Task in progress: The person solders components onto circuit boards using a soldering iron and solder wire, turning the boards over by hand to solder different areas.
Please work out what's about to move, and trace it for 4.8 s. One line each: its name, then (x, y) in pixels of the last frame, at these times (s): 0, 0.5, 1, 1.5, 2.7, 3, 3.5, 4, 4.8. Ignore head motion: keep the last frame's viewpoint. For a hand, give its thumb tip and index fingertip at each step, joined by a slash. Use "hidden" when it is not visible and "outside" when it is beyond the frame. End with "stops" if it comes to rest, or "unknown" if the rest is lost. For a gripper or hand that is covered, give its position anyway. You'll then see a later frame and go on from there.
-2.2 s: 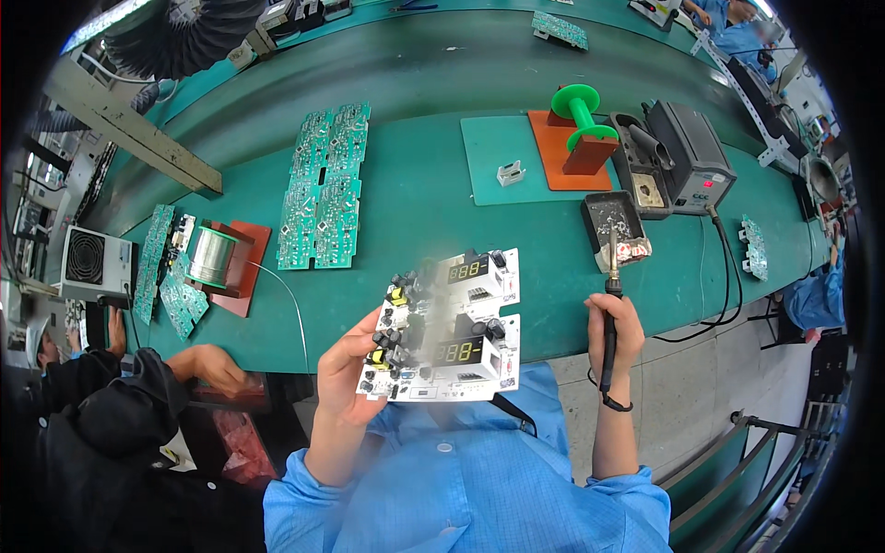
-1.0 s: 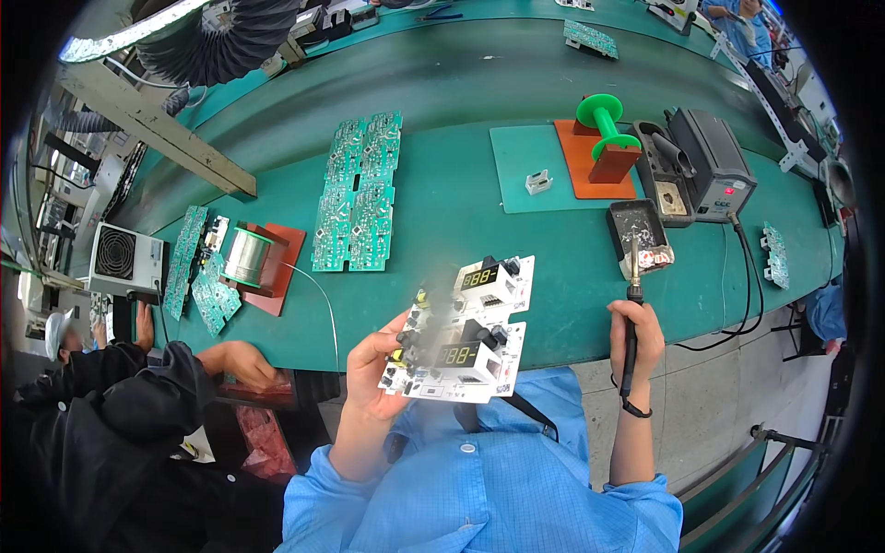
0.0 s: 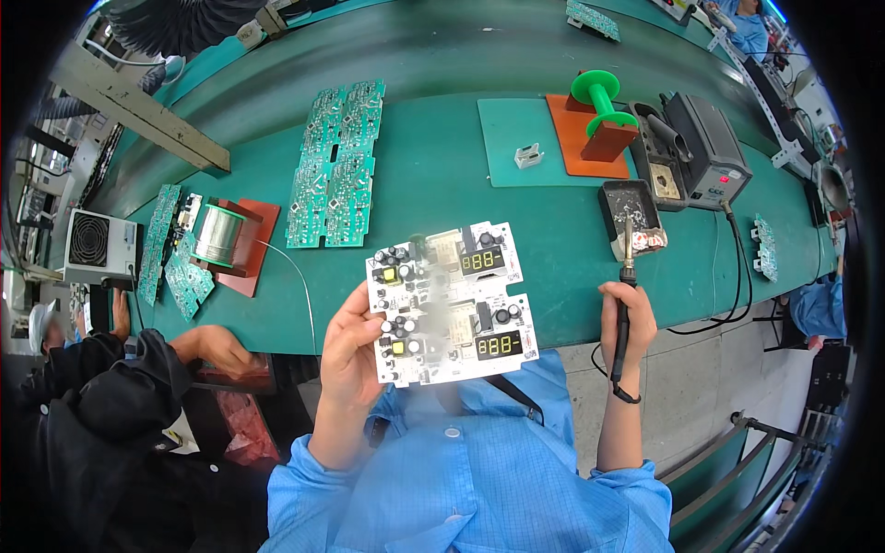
white and green circuit board with digit displays: (449, 306) (449, 298) (453, 290) (459, 281) (484, 140) (477, 107) (451, 63) (437, 46) (439, 29)
left hand: (379, 322)/(393, 270) (391, 322)/(397, 264) (408, 317)/(404, 257) (416, 308)/(410, 255) (429, 178)/(419, 144) (429, 147)/(414, 115) (410, 98)/(401, 68) (405, 73)/(395, 49) (441, 87)/(445, 62)
right hand: (613, 290)/(613, 284) (615, 291)/(613, 286) (614, 292)/(610, 288) (615, 293)/(615, 287) (612, 313)/(613, 309) (609, 319)/(611, 314) (605, 323)/(609, 317) (604, 323)/(607, 314) (607, 310)/(609, 307)

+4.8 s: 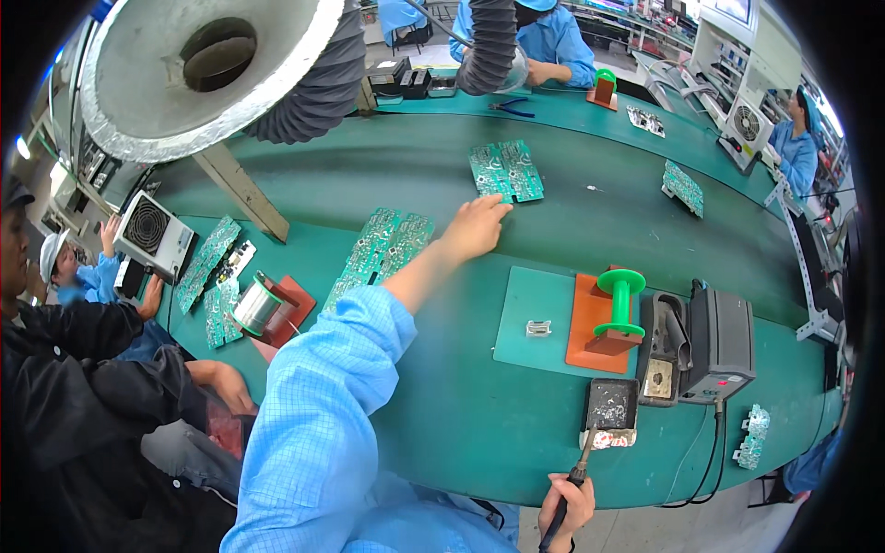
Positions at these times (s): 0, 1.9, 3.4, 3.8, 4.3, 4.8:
white and green circuit board with digit displays: (506, 173) (513, 189) (513, 189) (513, 189) hidden hidden
black-handled soldering iron: (570, 491) hidden (516, 450) (521, 499) (511, 480) (510, 467)
green double-panel circuit board: (752, 437) hidden (447, 403) stops
thin silver solder wire: (314, 360) (314, 360) (309, 408) (318, 422) (327, 420) (325, 419)
left hand: (494, 228)/(505, 202) (424, 525)/(447, 499) (372, 417)/(384, 420) (404, 453)/(404, 452) (427, 441)/(432, 435) (426, 439)/(432, 433)

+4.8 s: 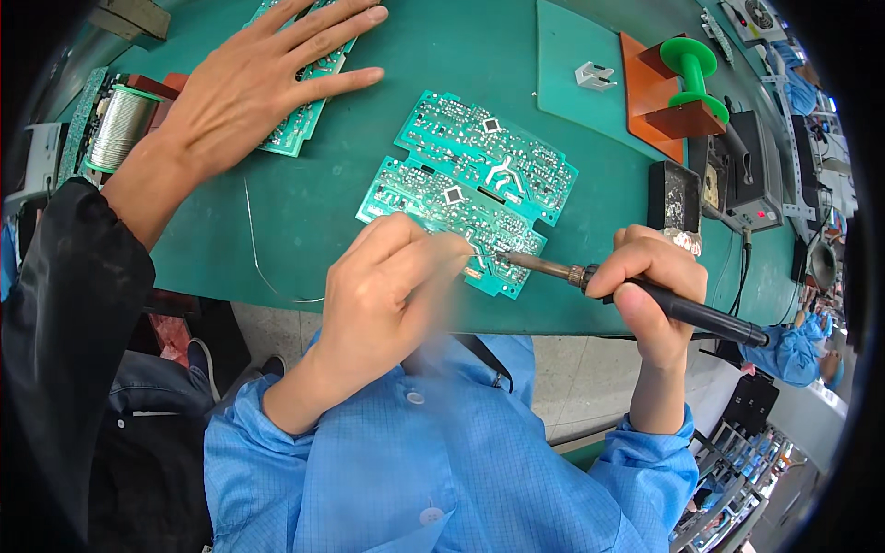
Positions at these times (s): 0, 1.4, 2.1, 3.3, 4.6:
black-handled soldering iron: (629, 293) (607, 352) (599, 359) (711, 316) (698, 290)
left hand: (447, 261)/(457, 247) (453, 260)/(464, 241) (451, 256)/(459, 241) (440, 261)/(444, 258) (419, 259)/(422, 249)
right hand: (617, 301)/(601, 281) (582, 362)/(578, 340) (577, 364)/(577, 340) (703, 305)/(709, 297) (708, 293)/(706, 282)

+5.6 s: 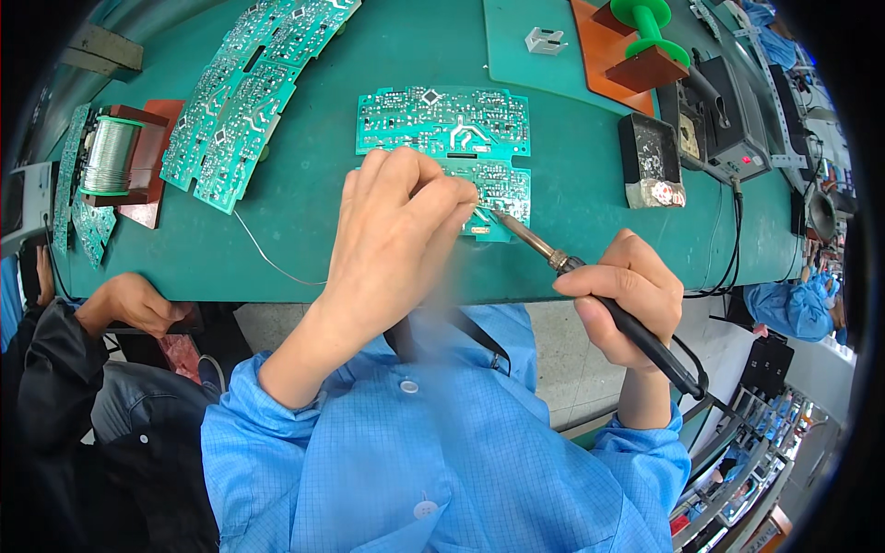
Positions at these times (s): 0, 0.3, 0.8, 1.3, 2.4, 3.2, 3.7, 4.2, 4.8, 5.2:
black-handled soldering iron: (595, 293) (603, 303) (599, 287) (592, 292) (581, 291) (586, 279) (588, 274) (722, 267) (588, 320) (576, 317)
left hand: (459, 212)/(463, 199) (445, 210)/(450, 188) (442, 206)/(444, 198) (445, 208)/(447, 201) (450, 210)/(446, 200) (434, 198)/(438, 189) (434, 201)/(437, 189) (432, 203)/(422, 192) (439, 240)/(439, 227) (442, 238)/(444, 231)
right hand: (578, 304)/(572, 279) (586, 309)/(580, 288) (564, 298)/(584, 257) (556, 271)/(576, 250) (559, 299)/(552, 273) (570, 292)/(557, 263) (571, 289)/(558, 258) (686, 251)/(697, 230) (571, 315)/(582, 283) (553, 314)/(568, 284)

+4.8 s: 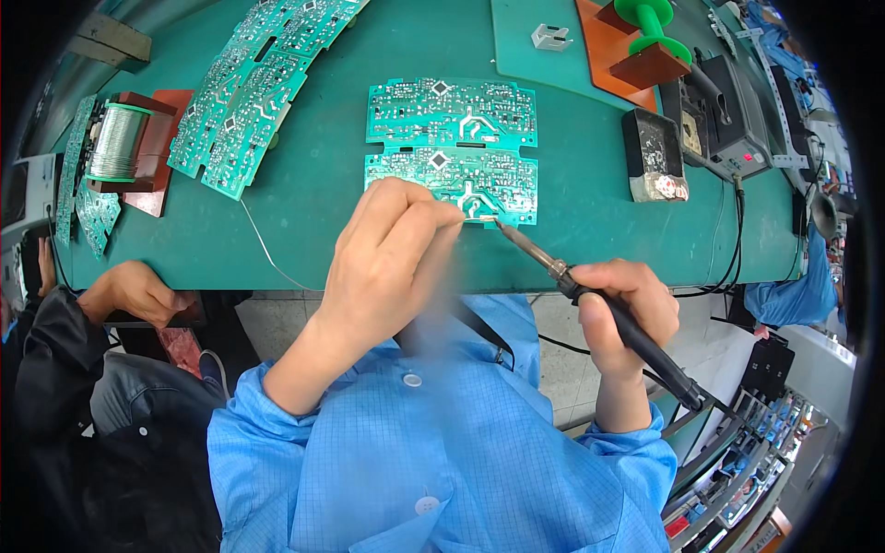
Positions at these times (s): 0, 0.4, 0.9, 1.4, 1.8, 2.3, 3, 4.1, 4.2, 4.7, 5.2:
black-handled soldering iron: (595, 307) (583, 304) (578, 307) (580, 309) (581, 308) (628, 269) (589, 318) (625, 268) (633, 272) (602, 190) (612, 141)
green double-panel circuit board: (452, 151) (452, 151) (452, 151) (452, 151) (452, 151) (452, 151) (452, 151) (452, 151) (452, 151) (452, 151) (467, 132)
thin silver solder wire: (278, 271) (280, 269) (278, 269) (278, 270) (279, 267) (279, 268) (277, 268) (282, 266) (279, 269) (245, 268) (230, 256)
left hand: (446, 228)/(446, 214) (449, 227)/(452, 219) (445, 230)/(447, 220) (445, 231)/(445, 221) (443, 231)/(443, 220) (441, 227)/(442, 216) (441, 227)/(441, 216) (452, 226)/(454, 222) (444, 231)/(447, 226) (374, 247)/(367, 213) (376, 168)/(381, 138)
right hand: (578, 301)/(588, 271) (561, 300)/(574, 271) (557, 297)/(571, 276) (561, 292)/(571, 271) (558, 290)/(569, 272) (610, 254)/(607, 232) (568, 316)/(570, 294) (616, 255)/(606, 229) (622, 263)/(619, 234) (565, 206)/(583, 179) (565, 147)/(586, 102)

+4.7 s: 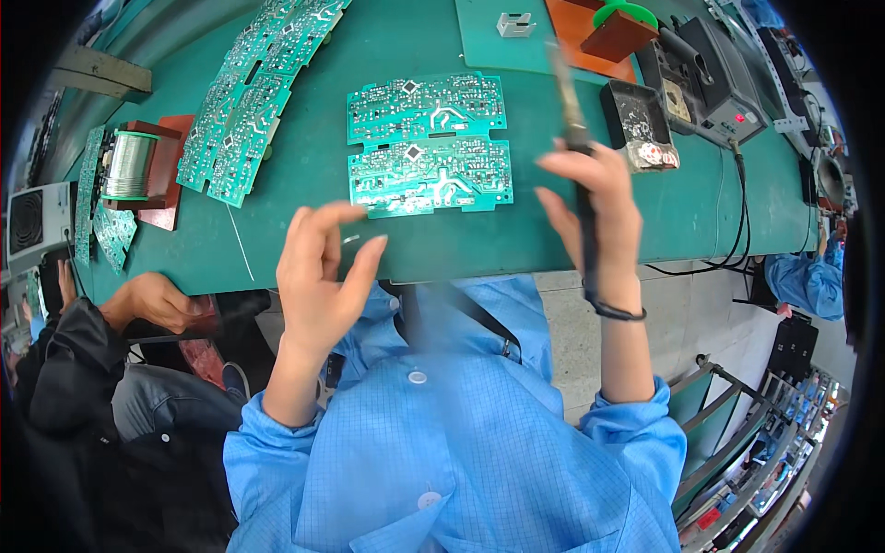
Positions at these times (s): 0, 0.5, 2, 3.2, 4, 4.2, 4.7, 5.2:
black-handled soldering iron: (581, 166) (576, 112) (585, 195) (558, 213) (566, 209) (575, 198) (569, 211) (570, 206)
green double-panel circuit board: (429, 145) (435, 126) (393, 178) (398, 191) stops
thin silver solder wire: (249, 270) (231, 256) (241, 244) (245, 238) stops
left hand: (367, 244)/(356, 212) (353, 168)/(353, 140) (393, 222)/(381, 189) (410, 237)/(385, 209) stops
right hand: (549, 188)/(557, 156) (533, 127)/(543, 79) (588, 239)/(564, 160) (588, 187)/(533, 194) (594, 167)/(550, 196) (601, 161)/(558, 188) (595, 187)/(545, 200) (595, 173)/(545, 193)

